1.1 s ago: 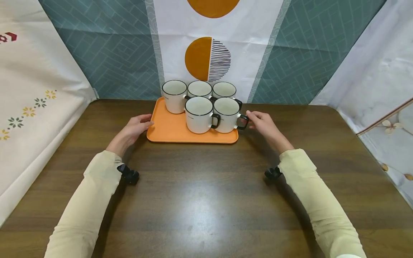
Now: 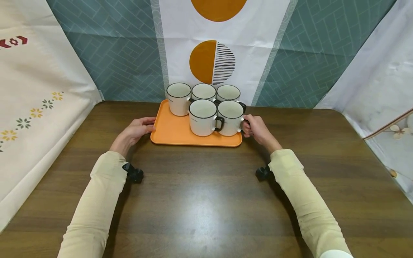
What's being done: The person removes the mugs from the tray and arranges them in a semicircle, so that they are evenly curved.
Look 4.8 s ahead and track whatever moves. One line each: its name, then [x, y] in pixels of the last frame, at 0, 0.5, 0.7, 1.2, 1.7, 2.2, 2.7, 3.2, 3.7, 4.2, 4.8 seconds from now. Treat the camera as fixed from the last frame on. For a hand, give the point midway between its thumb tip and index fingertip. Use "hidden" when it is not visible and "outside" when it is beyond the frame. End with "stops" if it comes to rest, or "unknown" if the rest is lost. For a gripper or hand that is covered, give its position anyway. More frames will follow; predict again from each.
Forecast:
white mug with black handle: [230, 118] [230, 119] [230, 118] [235, 116] [241, 102] [256, 80] [264, 88] [260, 97] [257, 102] stops
right hand: [245, 121] [243, 123] [243, 123] [250, 121] [260, 109] [272, 86] [275, 92] [270, 101] [265, 105] stops

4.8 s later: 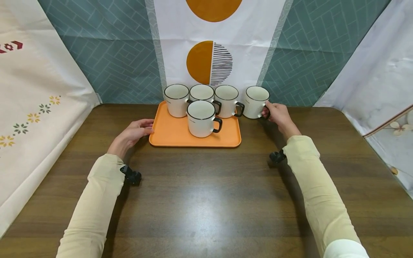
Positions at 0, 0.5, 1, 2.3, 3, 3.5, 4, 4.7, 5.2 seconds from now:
white mug with black handle: [201, 119] [201, 119] [201, 119] [201, 119] [202, 119] [201, 120] [204, 117] [225, 93] [253, 73]
right hand: [263, 107] [271, 102] [259, 102] [211, 122] [212, 125] [210, 127] [213, 124] [239, 99] [268, 80]

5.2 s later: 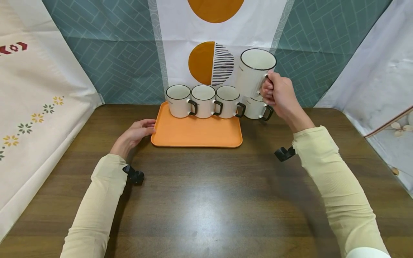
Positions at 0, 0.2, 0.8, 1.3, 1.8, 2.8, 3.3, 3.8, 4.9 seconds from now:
white mug with black handle: [254, 73] [264, 71] [288, 83] [290, 95] [284, 106] [281, 108] stops
right hand: [269, 80] [279, 78] [299, 90] [299, 101] [291, 110] [290, 115] stops

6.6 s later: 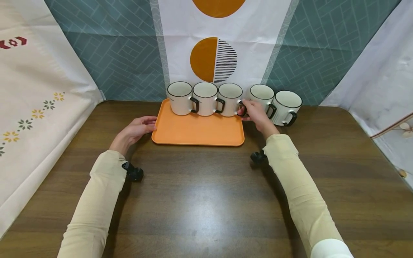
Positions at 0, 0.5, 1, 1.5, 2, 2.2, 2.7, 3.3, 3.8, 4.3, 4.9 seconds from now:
white mug with black handle: [230, 100] [230, 100] [231, 99] [242, 83] [278, 74] [296, 78] [319, 90] [323, 107] [309, 121] [304, 124] [303, 125]
right hand: [240, 104] [232, 106] [234, 105] [248, 90] [290, 83] [309, 88] [331, 101] [334, 119] [316, 130] [305, 135] [299, 134]

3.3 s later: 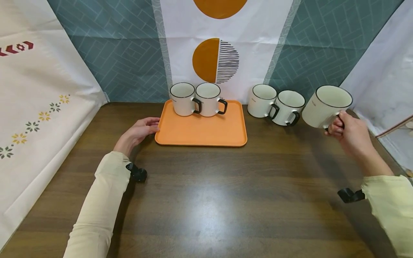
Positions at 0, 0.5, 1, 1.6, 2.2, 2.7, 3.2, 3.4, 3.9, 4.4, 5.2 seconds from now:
white mug with black handle: [327, 107] [312, 120] [306, 123] [304, 124] stops
right hand: [338, 118] [320, 130] [309, 135] [303, 134] [304, 134] [305, 121] [252, 115] [240, 111] [223, 98] [216, 102] [216, 109]

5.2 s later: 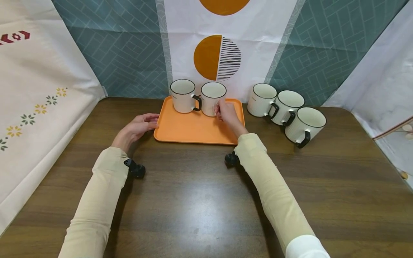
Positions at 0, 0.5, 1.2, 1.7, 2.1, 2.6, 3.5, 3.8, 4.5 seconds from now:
white mug with black handle: [212, 99] [214, 101] [231, 94] [257, 93] [281, 103] [313, 110] [339, 132] [340, 138] [321, 148]
right hand: [216, 107] [219, 108] [239, 99] [271, 103] [299, 115] [333, 127] [362, 151] [362, 159] [336, 165]

